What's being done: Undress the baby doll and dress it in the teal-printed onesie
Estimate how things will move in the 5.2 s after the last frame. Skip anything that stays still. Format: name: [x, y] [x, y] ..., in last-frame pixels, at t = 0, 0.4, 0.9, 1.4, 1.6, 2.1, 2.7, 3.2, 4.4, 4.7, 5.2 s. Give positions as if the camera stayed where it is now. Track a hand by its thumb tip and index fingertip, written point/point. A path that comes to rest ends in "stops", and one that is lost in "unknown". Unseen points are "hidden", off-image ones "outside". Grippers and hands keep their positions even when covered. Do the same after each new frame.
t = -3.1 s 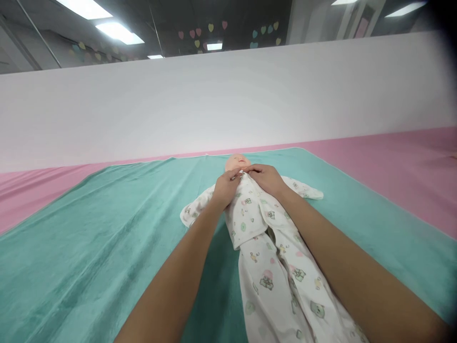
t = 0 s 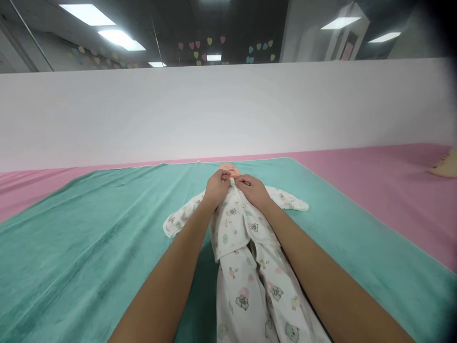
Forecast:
left hand: [228, 182]/[231, 175] [229, 182]/[233, 180] [229, 183]/[232, 187] [229, 184]/[232, 186] [230, 183]/[231, 181] stops

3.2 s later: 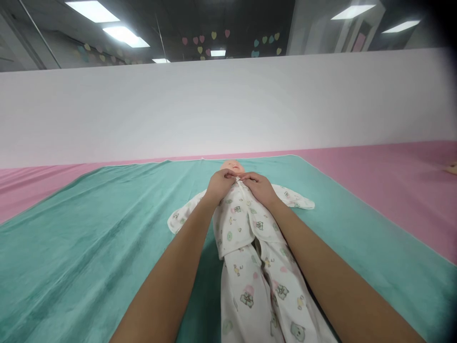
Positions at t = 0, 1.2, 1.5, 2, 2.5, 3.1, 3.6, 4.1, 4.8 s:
left hand: [235, 179]/[238, 177] [231, 180]/[236, 179] [231, 180]/[237, 177] [231, 180]/[237, 176] [236, 178]/[235, 179] [232, 177]/[234, 178] [235, 176]/[238, 177] [233, 175]/[231, 183] [238, 178]/[238, 175]

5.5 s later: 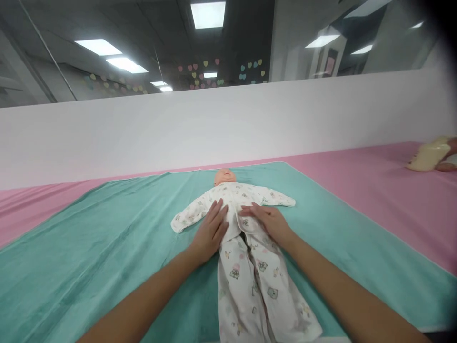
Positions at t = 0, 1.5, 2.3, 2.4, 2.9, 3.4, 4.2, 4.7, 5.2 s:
left hand: [226, 224]/[229, 207] [175, 208]/[173, 205] [184, 213]/[182, 219] [184, 213]/[183, 216] [162, 206]/[160, 205] [156, 208]/[153, 206] [163, 218]/[164, 216] [175, 210]/[175, 204] [189, 214]/[189, 209]
right hand: [254, 208]/[242, 213] [288, 193]/[287, 186] [293, 197]/[291, 189] [295, 197]/[292, 188] [297, 197]/[294, 189] [304, 201]/[299, 190] [299, 199]/[295, 193] [294, 199]/[291, 194] [273, 201]/[276, 199]

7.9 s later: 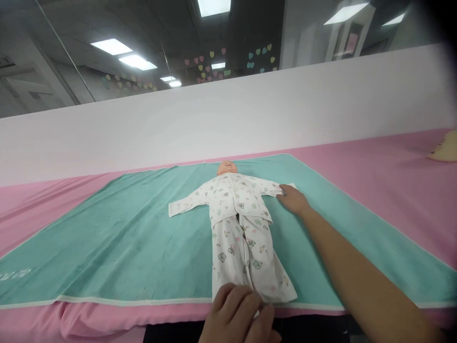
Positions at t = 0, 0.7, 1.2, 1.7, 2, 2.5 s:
white patterned baby pajama pants: [246, 259] [247, 261] [248, 269] stops
left hand: [267, 320]/[270, 315] [279, 299]/[288, 313] [274, 312]/[265, 322] [236, 228]/[242, 232] [243, 234]/[240, 242] [258, 231]/[266, 221]

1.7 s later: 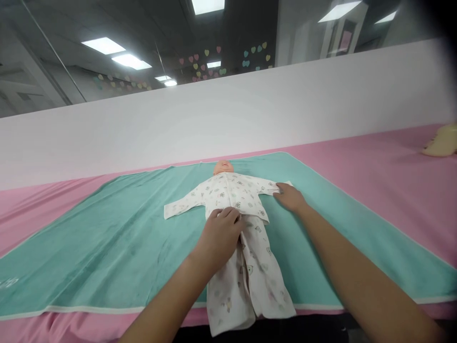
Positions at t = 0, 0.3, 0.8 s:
left hand: [233, 229]/[239, 232] [239, 235]/[237, 243] [255, 232]/[263, 220]

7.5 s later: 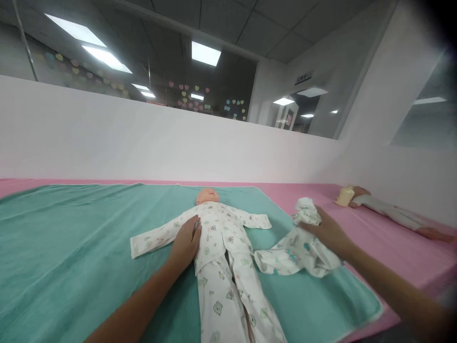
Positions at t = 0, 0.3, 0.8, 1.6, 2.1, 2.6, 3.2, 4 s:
teal-printed white onesie: [301, 246] [308, 258] [301, 262] [310, 251] stops
left hand: [199, 225]/[200, 217] [198, 225]/[199, 218] [196, 228]/[198, 222] [205, 206]/[208, 197] [209, 205]/[214, 201] [210, 217]/[214, 209] [214, 235]/[220, 222] [212, 236]/[221, 225]
right hand: [302, 219]/[306, 204] [303, 231]/[307, 219] [292, 246]/[296, 226] [211, 203]/[215, 206] [219, 202]/[222, 208] [233, 214]/[236, 220] [223, 231]/[233, 235] [232, 222]/[239, 232]

